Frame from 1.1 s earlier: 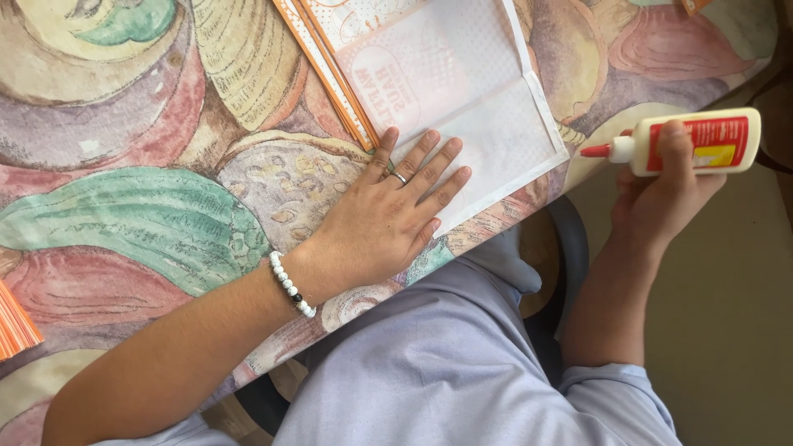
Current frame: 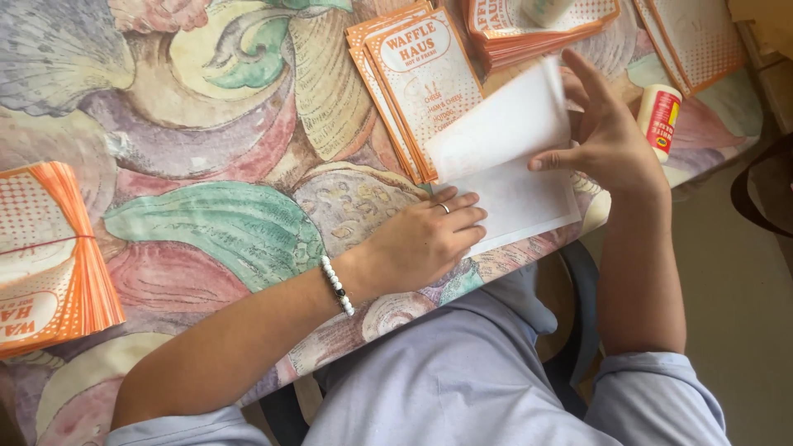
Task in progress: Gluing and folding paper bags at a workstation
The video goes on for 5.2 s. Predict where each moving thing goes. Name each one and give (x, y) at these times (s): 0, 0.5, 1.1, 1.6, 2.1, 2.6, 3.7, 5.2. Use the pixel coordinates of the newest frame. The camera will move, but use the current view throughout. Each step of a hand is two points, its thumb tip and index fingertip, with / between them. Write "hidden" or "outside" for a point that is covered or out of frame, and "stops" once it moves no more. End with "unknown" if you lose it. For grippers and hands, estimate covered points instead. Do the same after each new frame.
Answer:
orange and white Waffle Haus paper bag: (511, 164) (548, 287) (538, 227) (534, 191) (540, 185) (519, 185) (519, 175) (444, 161)
left hand: (464, 244)/(479, 235) (456, 145)/(458, 143) (485, 205)/(494, 193) (477, 186)/(474, 141) (466, 181)/(467, 167) (458, 184)/(456, 169) (420, 135)/(421, 125) (400, 136)/(421, 132)
right hand: (538, 165)/(556, 56) (581, 223)/(550, 237) (702, 169)/(624, 51) (529, 169)/(595, 86) (522, 178)/(572, 123) (527, 162)/(542, 160) (570, 163)/(638, 92) (435, 156)/(464, 109)

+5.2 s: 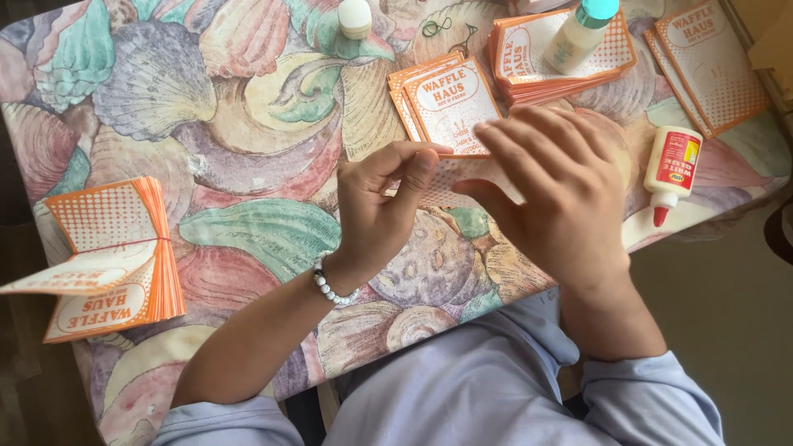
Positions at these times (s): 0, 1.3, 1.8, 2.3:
orange and white Waffle Haus paper bag: (463, 176) (531, 163) (724, 53) (705, 54)
left hand: (430, 158)/(448, 156) (404, 141)/(429, 133) (463, 183)/(466, 157) (454, 201)/(463, 175)
right hand: (459, 175)/(484, 137) (501, 241)/(494, 205) (738, 65)/(765, 2) (506, 160)/(530, 123)

